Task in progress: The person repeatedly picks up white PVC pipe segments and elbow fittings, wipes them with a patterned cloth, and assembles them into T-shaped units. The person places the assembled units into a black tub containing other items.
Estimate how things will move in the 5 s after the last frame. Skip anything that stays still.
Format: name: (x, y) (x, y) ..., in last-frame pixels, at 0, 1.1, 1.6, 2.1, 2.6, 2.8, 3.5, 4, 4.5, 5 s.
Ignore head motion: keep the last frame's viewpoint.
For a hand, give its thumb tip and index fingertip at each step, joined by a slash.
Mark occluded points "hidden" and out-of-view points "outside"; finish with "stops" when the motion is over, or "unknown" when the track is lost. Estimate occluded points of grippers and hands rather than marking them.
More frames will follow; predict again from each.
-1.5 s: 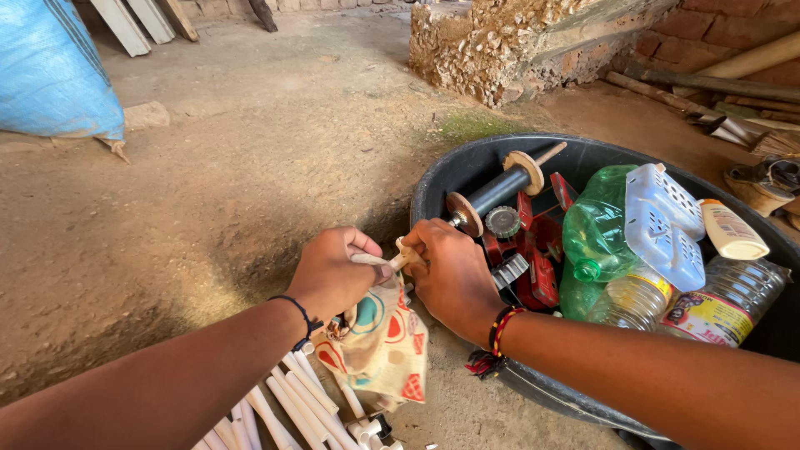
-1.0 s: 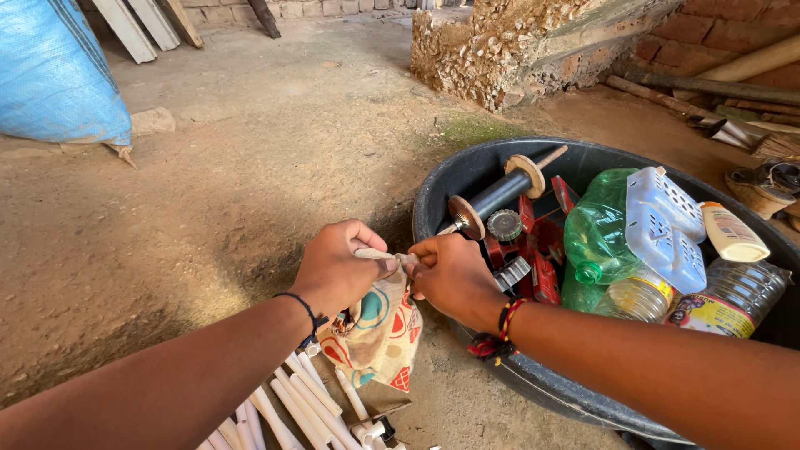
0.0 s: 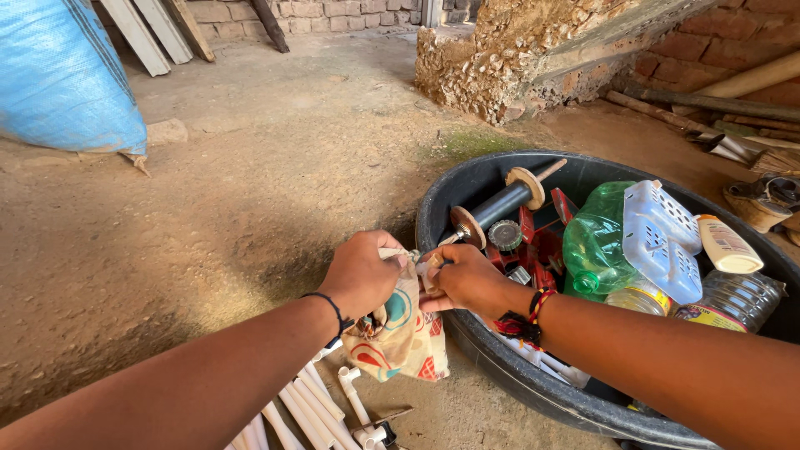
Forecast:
patterned cloth: (398, 328) (385, 328) (380, 340) (405, 281) (413, 280) (416, 290) (400, 310) (401, 302) (396, 329) (349, 327)
small white PVC elbow fitting: (425, 267) (423, 257) (416, 263) hidden hidden hidden (437, 260) (435, 265) (494, 273) hidden
left hand: (404, 257)/(402, 257) (401, 256)/(398, 251) (395, 268)/(393, 267) (404, 212)/(415, 210) (429, 225)/(405, 210) (430, 239)/(411, 230) (420, 255)/(419, 249) (433, 247)/(417, 243) (429, 291)/(424, 268) (381, 295)/(389, 264)
right hand: (428, 272)/(419, 269) (427, 266)/(419, 260) (424, 275)/(418, 263) (430, 286)/(436, 297) (406, 245)/(395, 243) (422, 256)/(413, 249) (429, 274)/(443, 247) (438, 271)/(439, 237) (501, 282)/(485, 272) (433, 281)/(424, 279)

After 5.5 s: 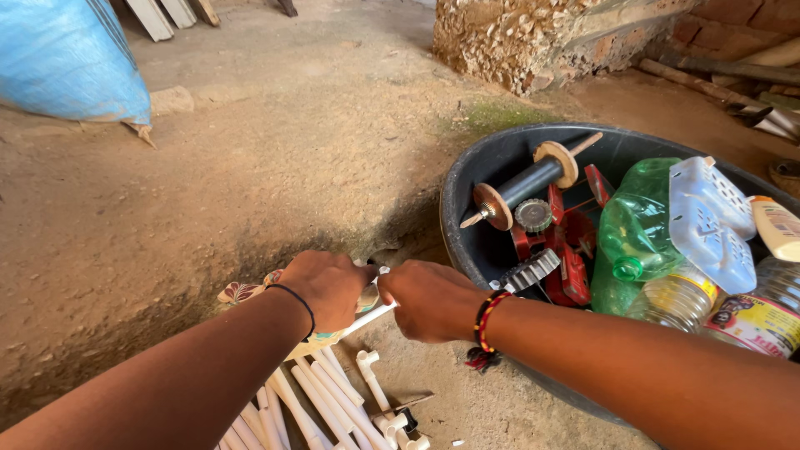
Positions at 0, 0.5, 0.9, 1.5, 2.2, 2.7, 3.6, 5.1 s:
patterned cloth: (312, 331) (303, 334) (315, 336) (316, 342) (344, 253) (386, 253) (383, 244) (360, 276)
white PVC pipe with end fittings: (366, 320) (366, 320) (366, 320) (385, 319) (380, 268) (437, 276) (456, 252) (470, 246)
left hand: (349, 301)/(368, 279) (332, 313)/(346, 301) (343, 315)/(356, 298) (347, 322)/(360, 302) (351, 245)/(351, 223) (394, 209)/(375, 193) (398, 209)/(388, 183) (409, 236)/(412, 233)
right hand: (407, 314)/(391, 303) (393, 326)/(379, 312) (397, 319)/(382, 307) (397, 326)/(391, 319) (389, 289)/(397, 278) (416, 284)/(426, 274) (456, 279)/(461, 265) (486, 260)/(455, 237)

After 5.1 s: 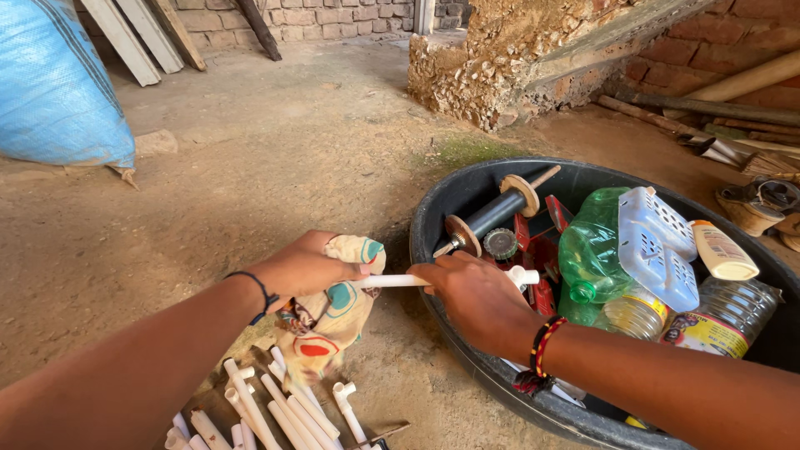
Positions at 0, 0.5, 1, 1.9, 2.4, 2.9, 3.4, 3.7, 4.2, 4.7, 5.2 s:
patterned cloth: (328, 310) (330, 307) (328, 260) (373, 300) (340, 282) (358, 313) (332, 250) (384, 267) (325, 258) (366, 311) (352, 298)
white PVC pipe with end fittings: (419, 280) (419, 281) (426, 287) (376, 275) (354, 295) (380, 270) (411, 283) (421, 280) (434, 301) (436, 298) (423, 292)
left hand: (372, 270)/(376, 267) (368, 243)/(341, 250) (318, 204)/(298, 210) (384, 261)/(377, 252) (342, 229)/(305, 228) (372, 290)/(360, 238) (369, 276)/(390, 261) (361, 265)/(382, 252) (326, 247)/(318, 222) (389, 262)/(363, 236) (357, 260)/(353, 229)
right hand: (442, 291)/(414, 270) (414, 291)/(431, 296) (414, 283)/(414, 300) (378, 315)/(375, 345) (362, 341)/(375, 366) (397, 304)/(405, 282) (443, 308)/(414, 234) (416, 285)/(431, 273) (447, 319)/(451, 307) (442, 313)/(456, 307) (423, 303)/(440, 302)

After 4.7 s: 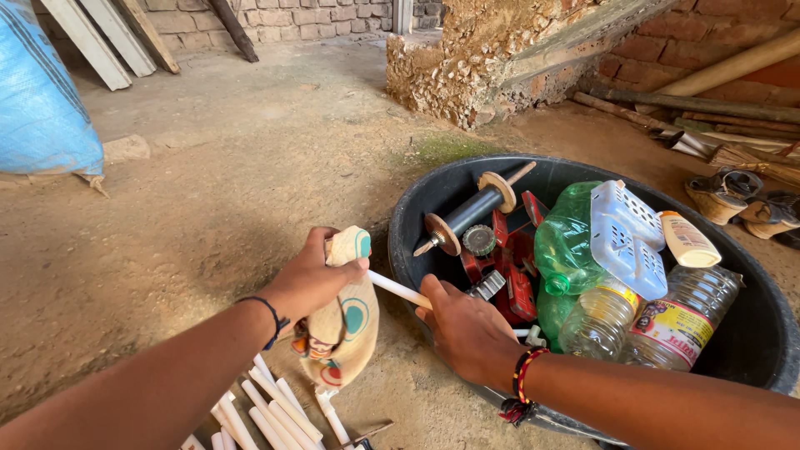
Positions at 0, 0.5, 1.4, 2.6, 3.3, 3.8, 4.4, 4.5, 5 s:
patterned cloth: (344, 312) (328, 300) (321, 261) (320, 309) (311, 292) (326, 302) (346, 236) (346, 242) (350, 282)
white PVC pipe with end fittings: (412, 296) (399, 291) (399, 267) (401, 285) (418, 291) (413, 285) (413, 235) (403, 242) (387, 262)
left hand: (366, 262)/(339, 237) (332, 262)/(328, 230) (309, 210)/(294, 215) (322, 269)/(325, 246) (321, 237)/(297, 223) (334, 241)/(322, 231) (310, 188)/(304, 190) (311, 200)/(304, 203) (338, 229)/(347, 232)
right hand: (419, 311)/(433, 304) (399, 302)/(416, 301) (401, 274)/(412, 286) (408, 288)/(423, 311) (423, 307)/(428, 302) (413, 299)/(420, 293) (399, 234)/(400, 249) (392, 242)/(393, 252) (379, 263)/(373, 280)

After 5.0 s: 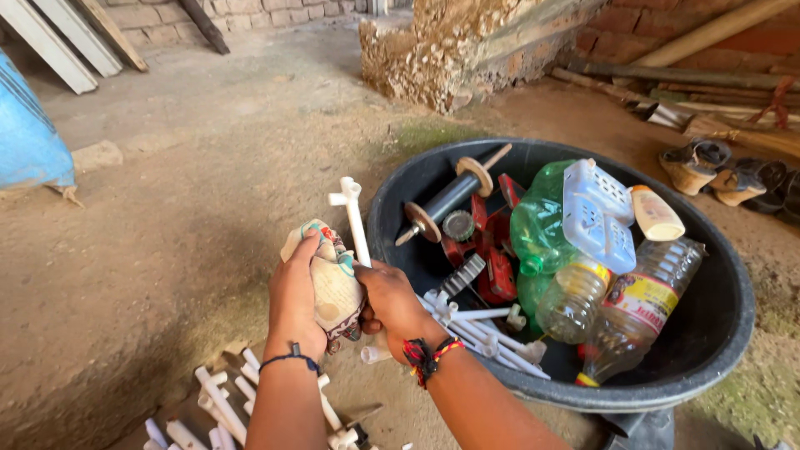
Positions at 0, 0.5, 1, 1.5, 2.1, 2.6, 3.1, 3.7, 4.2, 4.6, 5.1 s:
patterned cloth: (329, 285) (279, 259) (302, 271) (308, 271) (323, 271) (292, 276) (304, 263) (249, 270) (305, 269) (273, 263) (296, 269)
white PVC pipe with end fittings: (364, 262) (334, 277) (332, 294) (338, 302) (343, 277) (303, 266) (311, 239) (295, 273) (304, 248) (291, 256) (406, 241)
left hand: (313, 235)/(322, 236) (226, 233)/(227, 235) (303, 242)/(281, 227) (316, 245)/(290, 231) (338, 254)/(317, 240) (294, 254)/(264, 247) (321, 245)/(293, 234) (244, 248)/(217, 237) (324, 253)/(292, 243) (273, 235)/(240, 231) (292, 238)/(263, 229)
right hand: (356, 264)/(352, 281) (338, 281)/(335, 276) (340, 303)/(338, 330) (345, 290)/(342, 316) (358, 292)/(347, 310) (355, 289)/(348, 305) (342, 271)/(345, 291) (357, 278)/(350, 291) (342, 283)/(347, 295) (343, 282)/(337, 290) (463, 269)/(460, 269)

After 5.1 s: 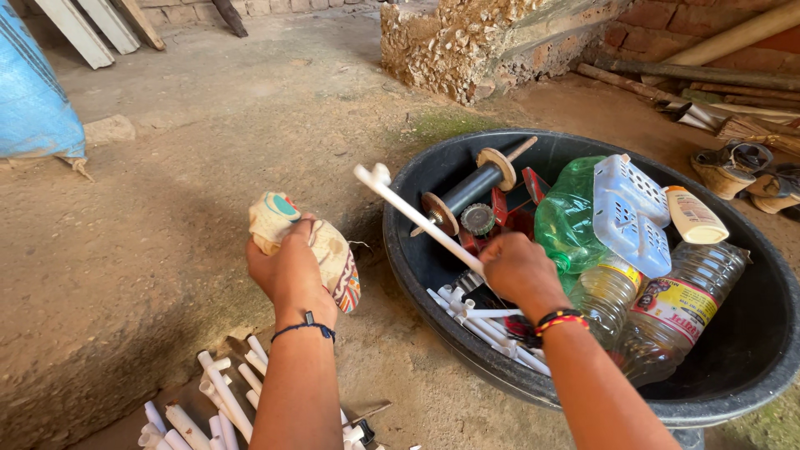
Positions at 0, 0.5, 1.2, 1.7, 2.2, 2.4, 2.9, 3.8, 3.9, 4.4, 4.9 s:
patterned cloth: (312, 247) (330, 260) (334, 299) (286, 359) (255, 401) (252, 403) (258, 403) (261, 321) (244, 312) (318, 327) (276, 319)
white PVC pipe with end fittings: (428, 226) (453, 296) (486, 333) stops
straight white PVC pipe: hidden hidden hidden hidden (272, 387) (281, 397) (298, 407) (310, 362) (305, 353) (326, 305) (328, 347)
left hand: (310, 214)/(280, 203) (333, 225)/(309, 218) (340, 268)/(317, 255) (295, 338)/(253, 336) (260, 390)/(223, 396) (255, 385)/(216, 394) (265, 381)/(221, 385) (272, 301)/(254, 298) (248, 283)/(237, 284) (319, 287)/(307, 284) (273, 283)/(244, 279)
right hand: (489, 260)/(484, 260) (511, 327)/(512, 312) (383, 293)/(376, 269) (326, 365)/(318, 337) (310, 418)/(298, 388) (296, 435)/(301, 399) (307, 429)/(321, 426) (313, 369)/(313, 388) (324, 370)/(323, 386) (350, 346)/(345, 356) (348, 363)/(360, 389)

